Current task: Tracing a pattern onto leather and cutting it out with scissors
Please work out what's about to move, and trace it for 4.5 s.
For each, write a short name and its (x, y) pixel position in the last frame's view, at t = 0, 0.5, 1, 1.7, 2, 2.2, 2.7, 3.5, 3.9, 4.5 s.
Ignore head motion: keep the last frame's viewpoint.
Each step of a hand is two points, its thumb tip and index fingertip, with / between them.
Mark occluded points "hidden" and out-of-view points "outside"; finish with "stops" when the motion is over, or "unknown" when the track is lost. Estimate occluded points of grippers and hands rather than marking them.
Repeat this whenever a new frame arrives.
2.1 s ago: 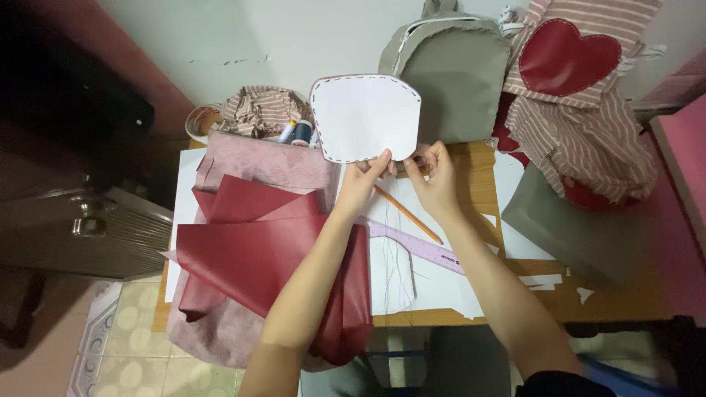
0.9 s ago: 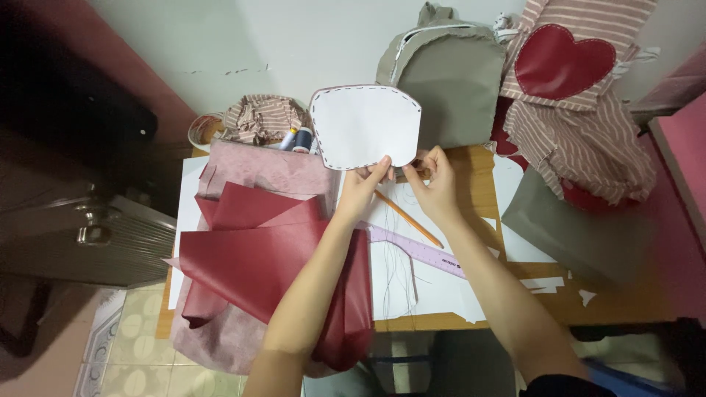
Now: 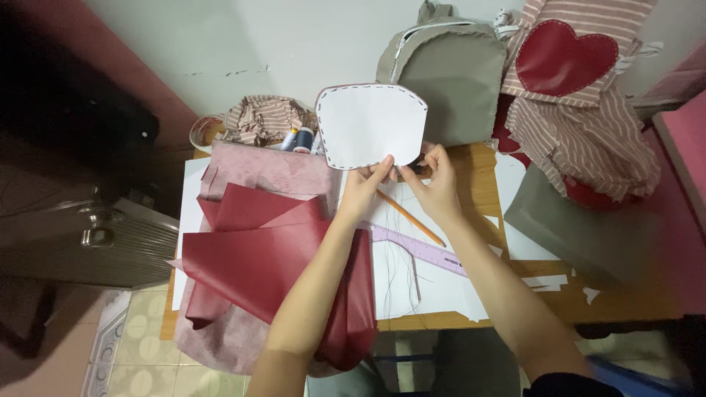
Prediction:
white rounded panel with black edge stitching: (371, 126) (353, 121) (363, 121) (355, 120) (366, 121) (371, 122) (350, 120) (358, 120) (368, 122) (356, 119)
sewing needle with black thread: (399, 167) (394, 163) (401, 167) (414, 161) (405, 166) (398, 166) (417, 155) (405, 162) (398, 168) (402, 171)
left hand: (393, 156)/(396, 172) (379, 150)/(377, 174) (386, 152)/(380, 181) (375, 146)/(368, 174) (382, 151)/(371, 177) (386, 155)/(376, 180) (370, 149)/(360, 174) (382, 150)/(376, 176) (389, 157)/(385, 179) (379, 147)/(378, 175)
right hand: (399, 164)/(429, 170) (416, 154)/(440, 161) (404, 167)/(432, 179) (418, 163)/(439, 177) (411, 167)/(437, 178) (402, 170)/(427, 177) (420, 155)/(440, 165) (416, 159)/(437, 171) (399, 172)/(427, 177) (410, 167)/(431, 166)

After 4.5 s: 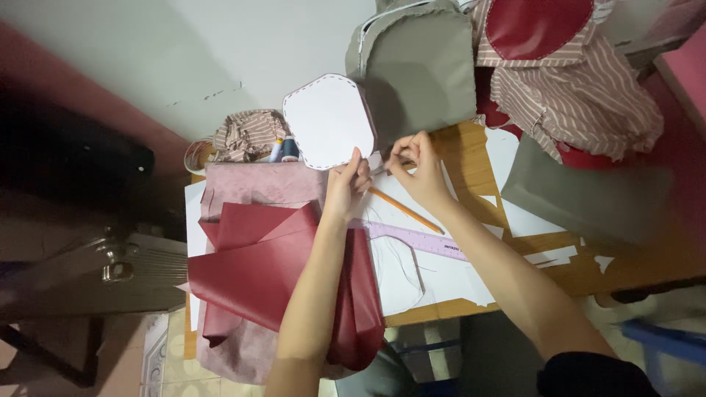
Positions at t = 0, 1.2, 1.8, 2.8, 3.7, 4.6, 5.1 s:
white rounded panel with black edge stitching: (329, 121) (283, 139) (309, 122) (345, 120) (343, 121) (339, 122) (345, 122)
sewing needle with black thread: (385, 165) (451, 142) (416, 142) (381, 160) stops
left hand: (357, 145)/(360, 173) (307, 145)/(318, 170) (338, 139)/(342, 167) (370, 151)/(367, 169) (372, 151)/(379, 161) (366, 146)/(380, 171) (373, 151)/(372, 165)
right hand: (393, 160)/(412, 156) (463, 124)/(482, 130) (419, 136)/(433, 142) (384, 160)/(411, 162) (390, 156)/(413, 158) (388, 156)/(417, 160) (385, 161)/(414, 165)

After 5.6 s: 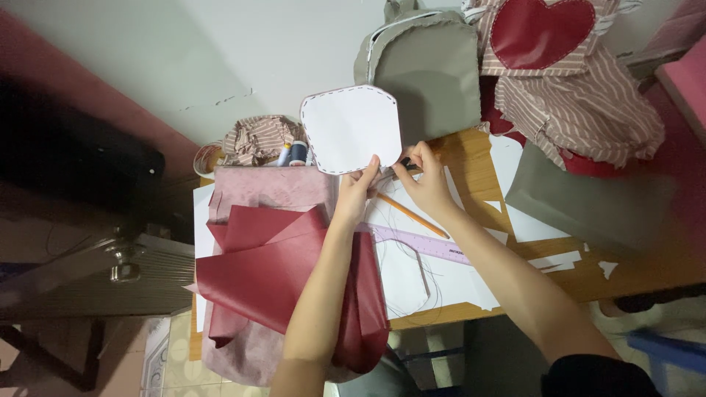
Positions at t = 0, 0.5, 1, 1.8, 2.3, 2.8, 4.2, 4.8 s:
left hand: (377, 156)/(376, 173) (373, 153)/(370, 175) (378, 151)/(380, 158) (378, 157)/(382, 167) (379, 157)/(382, 161) (379, 151)/(386, 172) (373, 154)/(369, 178) (375, 153)/(373, 176)

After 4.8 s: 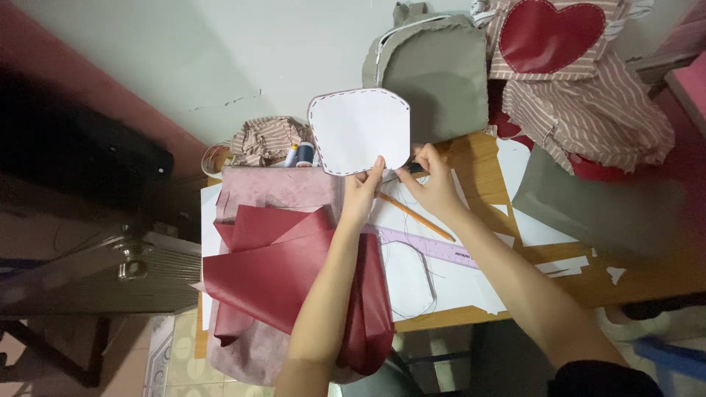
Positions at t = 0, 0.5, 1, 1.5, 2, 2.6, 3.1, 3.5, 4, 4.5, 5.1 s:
left hand: (382, 155)/(378, 178) (393, 147)/(386, 161) (396, 146)/(389, 162) (385, 155)/(380, 175) stops

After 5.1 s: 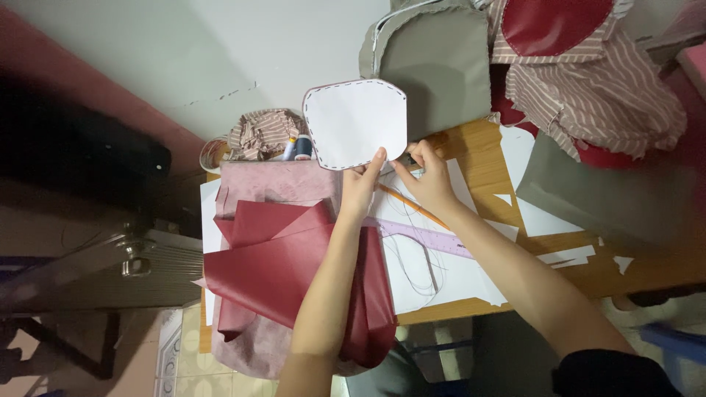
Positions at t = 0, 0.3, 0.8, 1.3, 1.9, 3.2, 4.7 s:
white rounded panel with black edge stitching: (355, 124) (357, 124) (359, 123) (353, 123) (341, 123) (357, 122) (339, 124)

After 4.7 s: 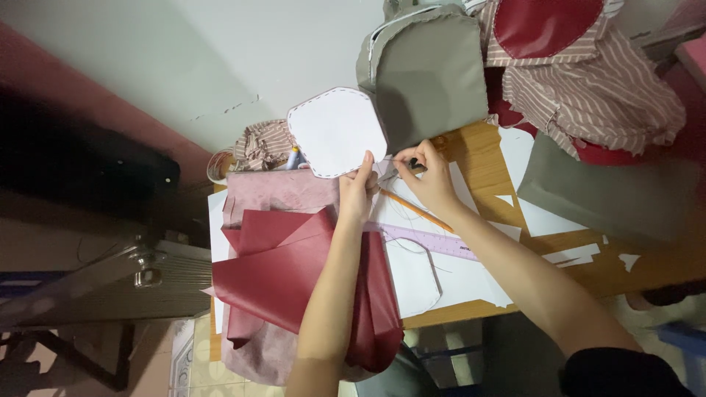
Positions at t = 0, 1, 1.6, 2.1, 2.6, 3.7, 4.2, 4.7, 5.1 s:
white rounded panel with black edge stitching: (338, 132) (339, 131) (354, 131) (357, 131) (346, 131) (349, 132) (356, 130) (348, 132) (342, 133)
left hand: (371, 151)/(370, 171) (371, 149)/(366, 176) (383, 153)/(375, 177) (385, 153)/(378, 175) (378, 151)/(374, 173) (379, 152)/(374, 175) (385, 154)/(378, 175) (379, 152)/(373, 174) (374, 151)/(372, 170)

